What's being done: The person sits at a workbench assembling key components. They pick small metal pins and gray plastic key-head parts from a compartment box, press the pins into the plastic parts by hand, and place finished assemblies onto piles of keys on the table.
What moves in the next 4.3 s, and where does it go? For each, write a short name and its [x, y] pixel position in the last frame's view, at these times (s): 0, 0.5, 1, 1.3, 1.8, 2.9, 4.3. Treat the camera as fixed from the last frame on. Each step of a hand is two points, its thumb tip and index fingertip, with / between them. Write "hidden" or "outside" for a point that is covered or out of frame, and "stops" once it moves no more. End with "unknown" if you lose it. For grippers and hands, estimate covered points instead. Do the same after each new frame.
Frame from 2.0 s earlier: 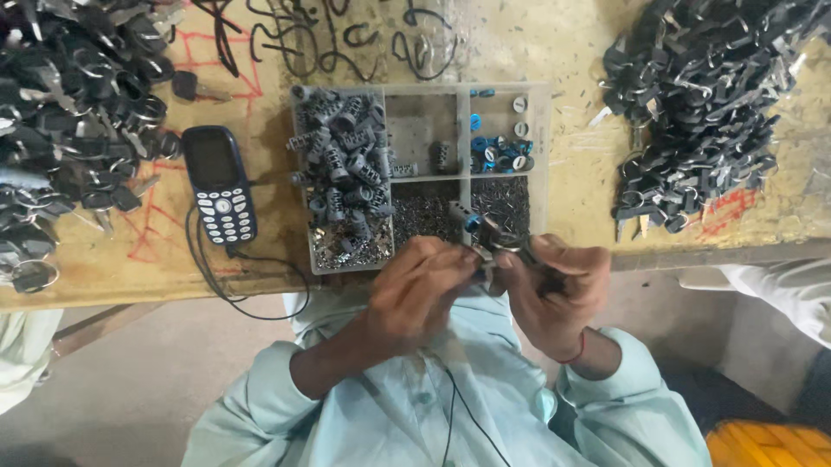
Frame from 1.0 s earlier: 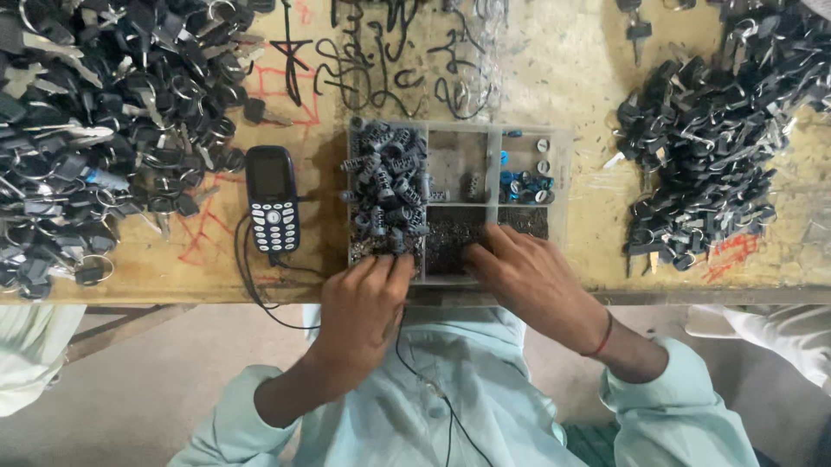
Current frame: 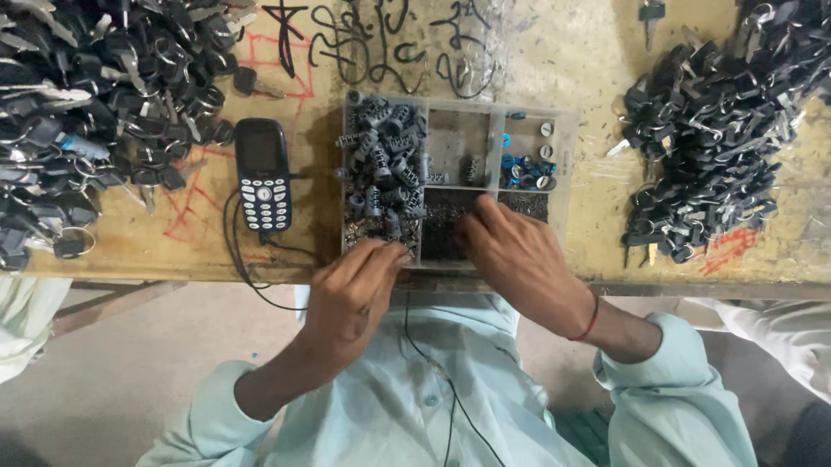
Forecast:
left hand: [398, 264]/[400, 247] [437, 259]/[438, 249] [471, 273]/[478, 262] [467, 277]/[469, 263] [463, 269]/[464, 261] [474, 272]/[482, 266] [458, 279]/[466, 275]
right hand: [468, 246]/[474, 236] [465, 248]/[472, 241] [491, 274]/[489, 269] [487, 276]/[494, 260] [519, 249]/[526, 237] [491, 280]/[504, 270] [493, 178]/[497, 161]

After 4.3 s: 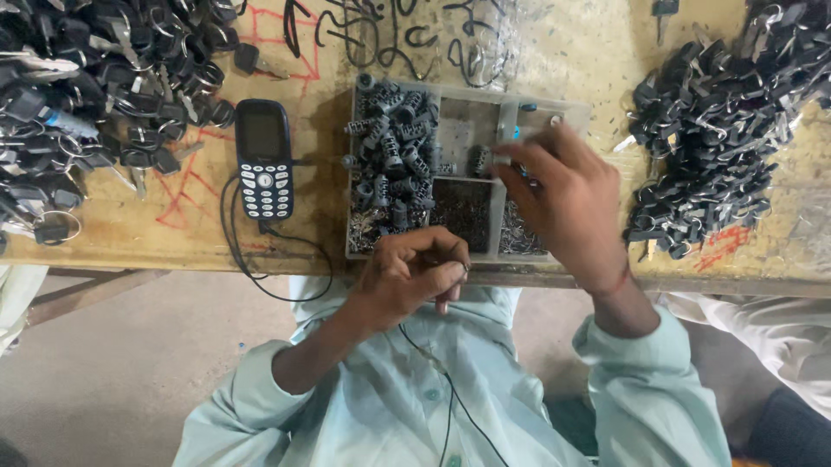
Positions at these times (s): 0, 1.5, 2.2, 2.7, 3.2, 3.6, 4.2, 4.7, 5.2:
gray lock cylinder: [482, 160] [477, 265] [472, 265] [468, 265] [489, 275] [484, 268] [600, 154] stops
pair of black-headed keys on a ring: hidden hidden hidden hidden [574, 271] [535, 265] [592, 188] stops
blue metal cap: hidden hidden hidden [474, 265] [496, 276] [490, 269] [598, 166] stops
left hand: [459, 271]/[466, 268] [473, 275]/[475, 260] [473, 281]/[482, 257] [472, 273]/[480, 253] [483, 280]/[505, 258] [466, 277]/[489, 251] [396, 273]/[399, 245] [421, 266]/[413, 254] [457, 250]/[468, 233]
right hand: [497, 170]/[502, 153] [530, 160]/[530, 144] [497, 272]/[500, 246] [624, 103]/[657, 82] [599, 257]/[591, 249] [539, 264]/[534, 247] [583, 212]/[589, 181] [477, 245]/[479, 233] [503, 248]/[498, 242]

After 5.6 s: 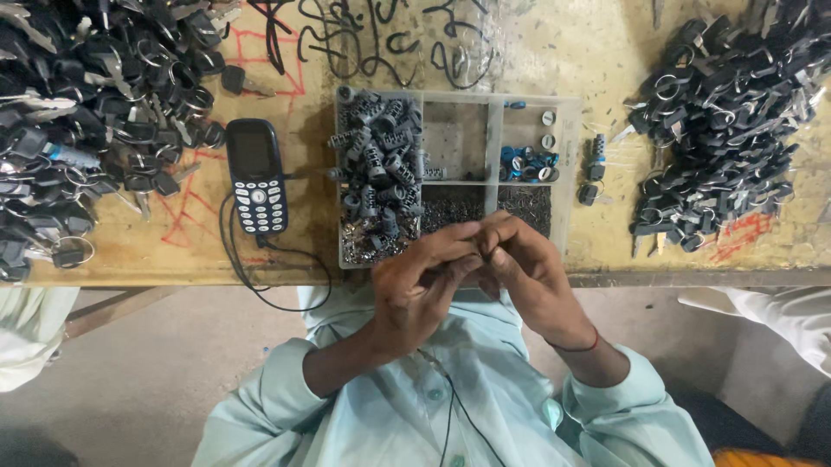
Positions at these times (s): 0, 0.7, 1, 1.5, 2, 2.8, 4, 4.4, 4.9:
gray lock cylinder: [432, 173] [432, 173] [432, 173] [432, 173] [432, 173] [432, 173] hidden [484, 252] [484, 258]
left hand: [470, 259]/[475, 238] [464, 268]/[466, 255] [458, 269]/[462, 258] [471, 275]/[468, 266] [483, 280]/[487, 275] [479, 293]/[481, 283] [474, 301]/[478, 292] [482, 275]/[479, 268] [480, 277]/[469, 275]
right hand: [495, 254]/[486, 252] [488, 265]/[500, 249] [510, 239]/[519, 233] [531, 235]/[536, 225] [497, 300]/[505, 290] [494, 299]/[503, 289] [498, 176]/[501, 154] [495, 266]/[494, 239] [508, 269]/[487, 248]

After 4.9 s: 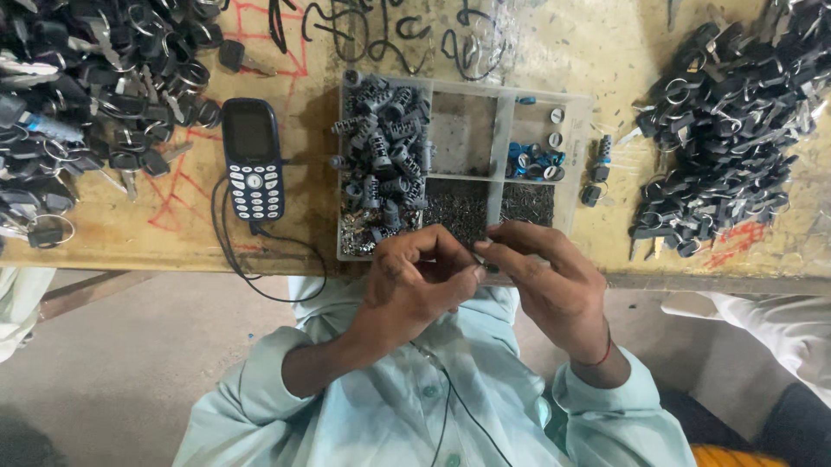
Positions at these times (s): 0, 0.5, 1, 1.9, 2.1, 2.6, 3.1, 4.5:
gray lock cylinder: [605, 147] [605, 147] [605, 147] [605, 147] [605, 147] [605, 147] [617, 220] hidden
gray lock cylinder: [486, 257] [488, 264] [483, 266] [499, 257] [497, 257] [496, 280] [491, 279] hidden
pair of black-headed keys on a ring: [596, 184] [596, 184] [596, 184] [596, 184] [596, 184] [596, 184] [621, 247] hidden
blue metal cap: hidden hidden hidden [511, 255] [508, 254] [504, 267] [499, 281] hidden
left hand: [479, 274]/[467, 272] [481, 267]/[469, 268] [478, 268]/[466, 262] [481, 284]/[486, 273] [481, 282]/[481, 277] [488, 300]/[499, 271] [491, 289]/[500, 266] [418, 262]/[416, 248]
right hand: [506, 267]/[487, 246] [518, 267]/[494, 247] [510, 269]/[492, 249] [528, 257]/[525, 250] [527, 260]/[526, 254] [500, 296]/[499, 258] [628, 218]/[631, 221] [575, 147]/[631, 81]

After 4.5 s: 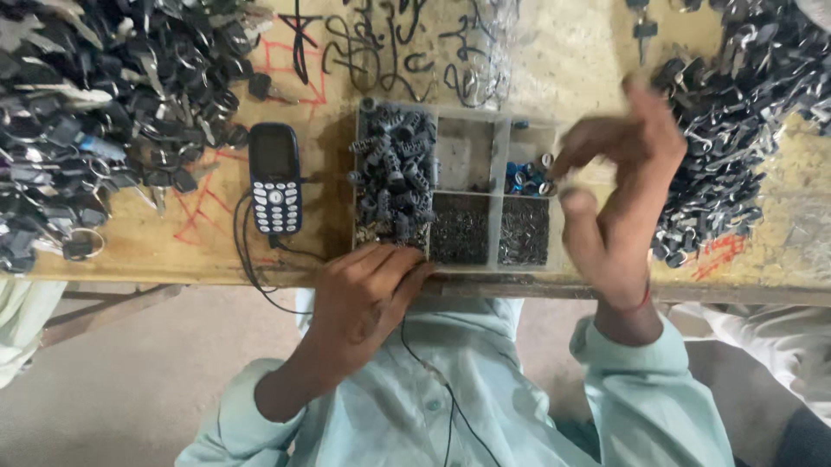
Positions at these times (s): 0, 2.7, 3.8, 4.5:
left hand: [422, 277]/[419, 264] [447, 262]/[450, 251] [456, 258]/[462, 242] [459, 280]/[470, 273]

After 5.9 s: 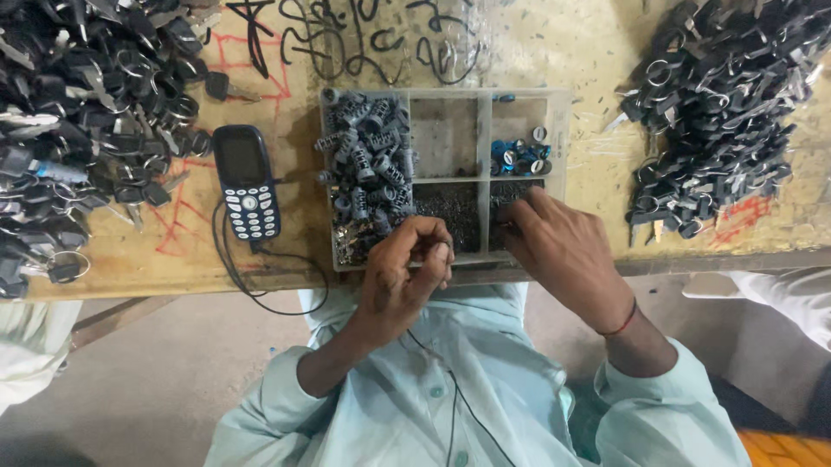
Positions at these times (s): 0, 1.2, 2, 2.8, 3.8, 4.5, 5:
blue metal cap: hidden hidden hidden hidden [515, 156] [493, 248] [490, 247]
left hand: [445, 249]/[446, 243] [460, 291]/[462, 280] [452, 284]/[454, 276] [460, 275]/[448, 274] [474, 271]/[472, 263] [464, 284]/[483, 260] [468, 274]/[470, 266]
right hand: [509, 237]/[515, 225] [482, 289]/[489, 274] [474, 262]/[463, 242] [482, 265]/[475, 251] [513, 139]/[521, 129] [513, 246]/[499, 236] [503, 245]/[499, 237]

